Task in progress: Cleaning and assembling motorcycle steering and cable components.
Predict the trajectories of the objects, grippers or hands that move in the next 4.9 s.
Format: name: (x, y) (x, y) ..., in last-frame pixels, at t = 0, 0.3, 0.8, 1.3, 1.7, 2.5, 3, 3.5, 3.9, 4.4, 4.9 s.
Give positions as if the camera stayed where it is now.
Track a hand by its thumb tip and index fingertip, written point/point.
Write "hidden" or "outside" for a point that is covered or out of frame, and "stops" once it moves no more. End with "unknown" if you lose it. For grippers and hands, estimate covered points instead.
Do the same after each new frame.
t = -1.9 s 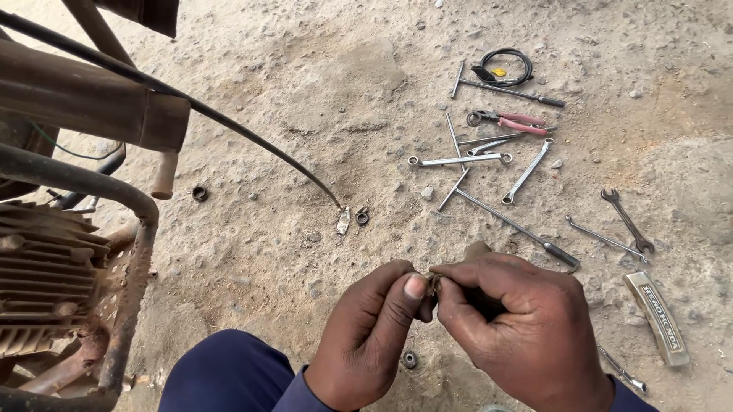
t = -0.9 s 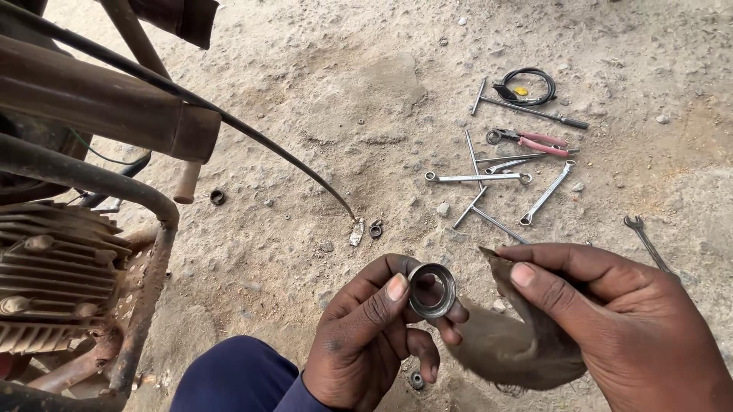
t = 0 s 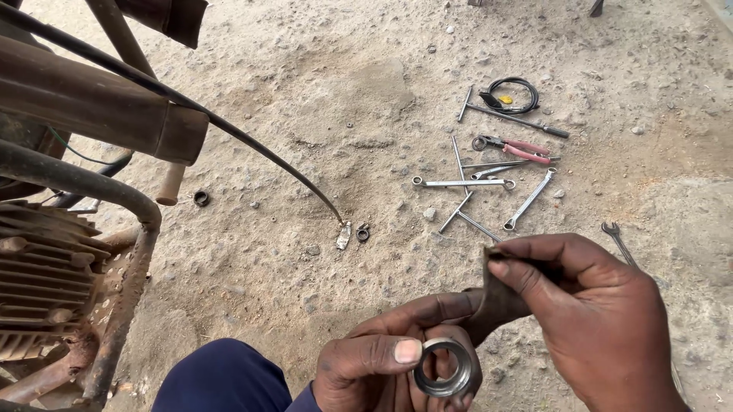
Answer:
steel bearing race ring: (446, 367) (420, 323) (394, 311) (387, 309) (381, 302) (385, 297) (370, 280) (418, 302) (439, 306) (438, 299) (440, 296)
dark brown emery cloth: (499, 302) (521, 309) (483, 319) (478, 324) (470, 341) (464, 353) (445, 356) (471, 345) (472, 353) (463, 349) (461, 348)
left hand: (401, 338)/(482, 309) (384, 303)/(450, 282) (353, 285)/(429, 295) (349, 278)/(419, 297) (343, 268)/(416, 296) (352, 263)/(417, 293) (336, 252)/(399, 278) (388, 276)/(438, 294) (422, 291)/(450, 318) (420, 291)/(454, 302) (419, 294)/(450, 287)
right hand: (500, 267)/(497, 252) (558, 246)/(552, 231) (550, 277)/(528, 258) (521, 295)/(506, 277) (520, 294)/(495, 271) (489, 306)/(478, 284) (485, 343)/(470, 322) (478, 318)/(473, 289) (459, 320)/(457, 297) (455, 308)/(461, 291) (452, 301)/(463, 289)

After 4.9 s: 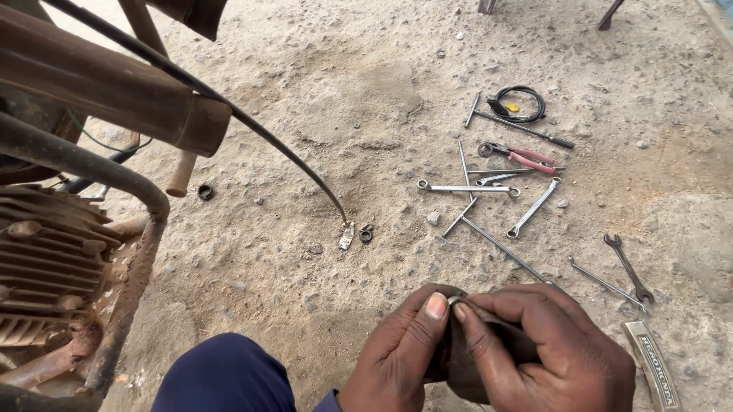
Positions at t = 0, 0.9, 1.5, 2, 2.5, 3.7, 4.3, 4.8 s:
steel bearing race ring: (454, 304) (456, 306) (427, 290) (433, 304) (447, 308) (452, 313) (439, 303) (439, 304)
dark brown emery cloth: (475, 359) (484, 364) (506, 364) (487, 361) (467, 369) (476, 371) (457, 356) (447, 368)
left hand: (433, 301)/(462, 296) (450, 315)/(468, 299) (397, 283)/(439, 261) (399, 285)/(448, 275) (433, 307)/(465, 299) (432, 302)/(456, 318) (425, 298)/(447, 302) (423, 297)/(443, 306)
right hand: (468, 311)/(479, 300) (476, 298)/(484, 295) (537, 293)/(522, 295) (515, 319)/(498, 292) (471, 332)/(475, 312) (478, 365)/(449, 333) (469, 347)/(442, 322) (461, 350)/(440, 326)

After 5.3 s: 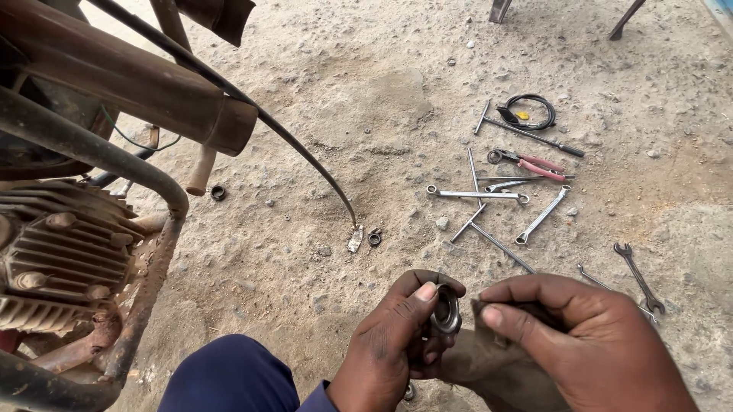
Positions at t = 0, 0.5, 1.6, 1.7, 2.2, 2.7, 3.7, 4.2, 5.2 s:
steel bearing race ring: (446, 309) (465, 310) (469, 316) (460, 325) (471, 312) (445, 301) (434, 305) (444, 302) (460, 310)
dark brown emery cloth: (495, 366) (484, 371) (485, 361) (475, 369) (486, 374) (513, 353) (512, 334) (525, 326) (521, 316)
left hand: (426, 285)/(453, 292) (454, 304)/(473, 297) (453, 304)/(478, 309) (448, 300)/(477, 315) (462, 312)/(479, 300) (409, 277)/(456, 282) (397, 282)/(452, 287) (436, 311)/(453, 277) (482, 344)/(452, 287)
right hand: (496, 313)/(495, 302) (484, 317)/(487, 309) (479, 303)/(484, 292) (474, 309)/(478, 294) (491, 305)/(497, 296) (515, 302)/(504, 289) (533, 281)/(520, 258) (568, 262)/(546, 265) (564, 262)/(540, 270)

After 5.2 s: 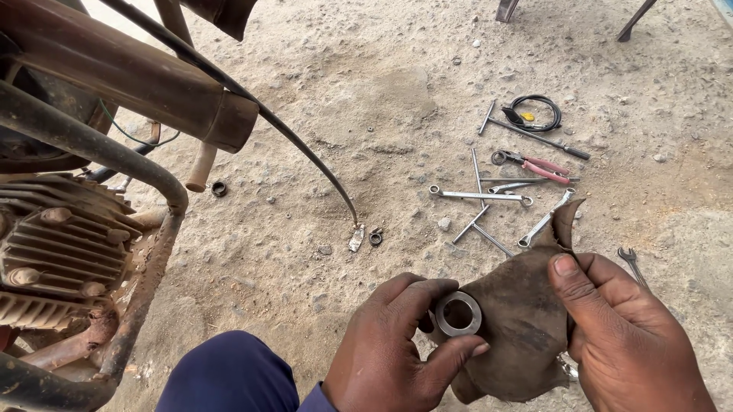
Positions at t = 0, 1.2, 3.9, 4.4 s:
dark brown emery cloth: (521, 320) (539, 304) hidden hidden
right hand: (566, 266)/(541, 273) (597, 260)/(564, 266) unknown

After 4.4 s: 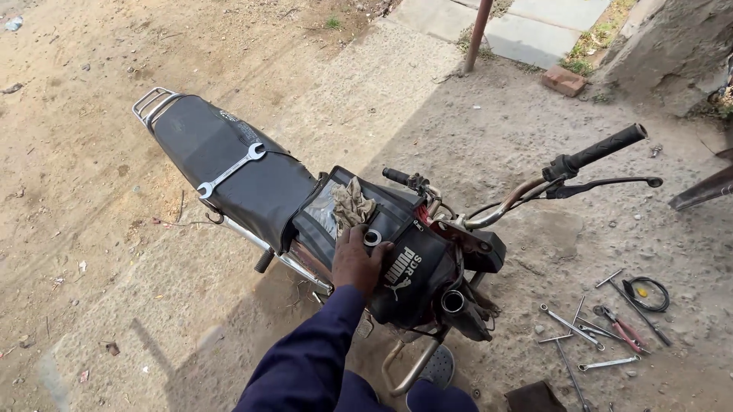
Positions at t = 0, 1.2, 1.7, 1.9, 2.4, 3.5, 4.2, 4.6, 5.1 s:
steel bearing race ring: (372, 237) (342, 257) stops
dirty off-white rag: (352, 204) (333, 288) (399, 366) (356, 356) outside (407, 392) (395, 346) (433, 359) (398, 351)
left hand: (389, 243)/(363, 228) (370, 282)/(404, 320) (336, 392)/(399, 341) (384, 334)/(418, 321) (379, 301)/(414, 355) (422, 394)/outside (388, 356)/(407, 394) (398, 366)/(400, 383) (386, 349)/(388, 348)
right hand: (651, 398)/(652, 388) (373, 298)/(392, 287) (424, 365)/(411, 366) (345, 378)/(351, 362) outside outside/(421, 407) (395, 368)/(411, 358) (409, 376)/(426, 384) outside

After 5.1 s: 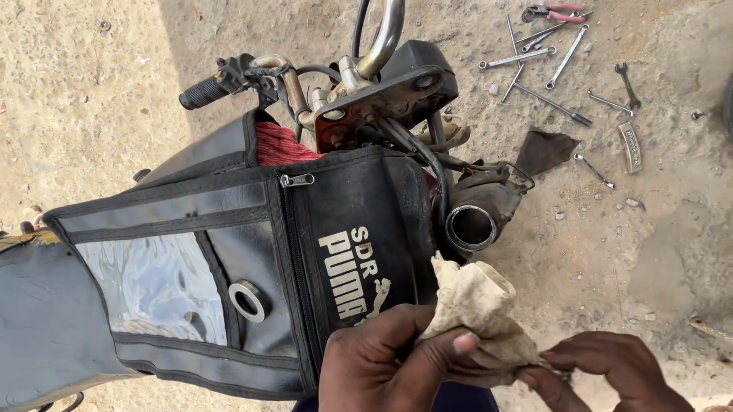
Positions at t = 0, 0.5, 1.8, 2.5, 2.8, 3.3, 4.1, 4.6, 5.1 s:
dirty off-white rag: (481, 323) (569, 371) (503, 298) (494, 268) (490, 277) (590, 151) (572, 78) (552, 386) outside
left hand: (461, 335)/(460, 324) (516, 367)/(498, 373) outside (213, 401)/(212, 409) (231, 411)/outside outside outside outside/(393, 356) (471, 384)/(475, 369)
right hand: (535, 379)/(547, 356) (573, 405)/(568, 382) (496, 256)/(488, 230) (496, 223)/(492, 203) (485, 233)/(482, 214) (495, 236)/(473, 222) (500, 181)/(487, 169) (582, 366)/(559, 320) outside/(524, 406)

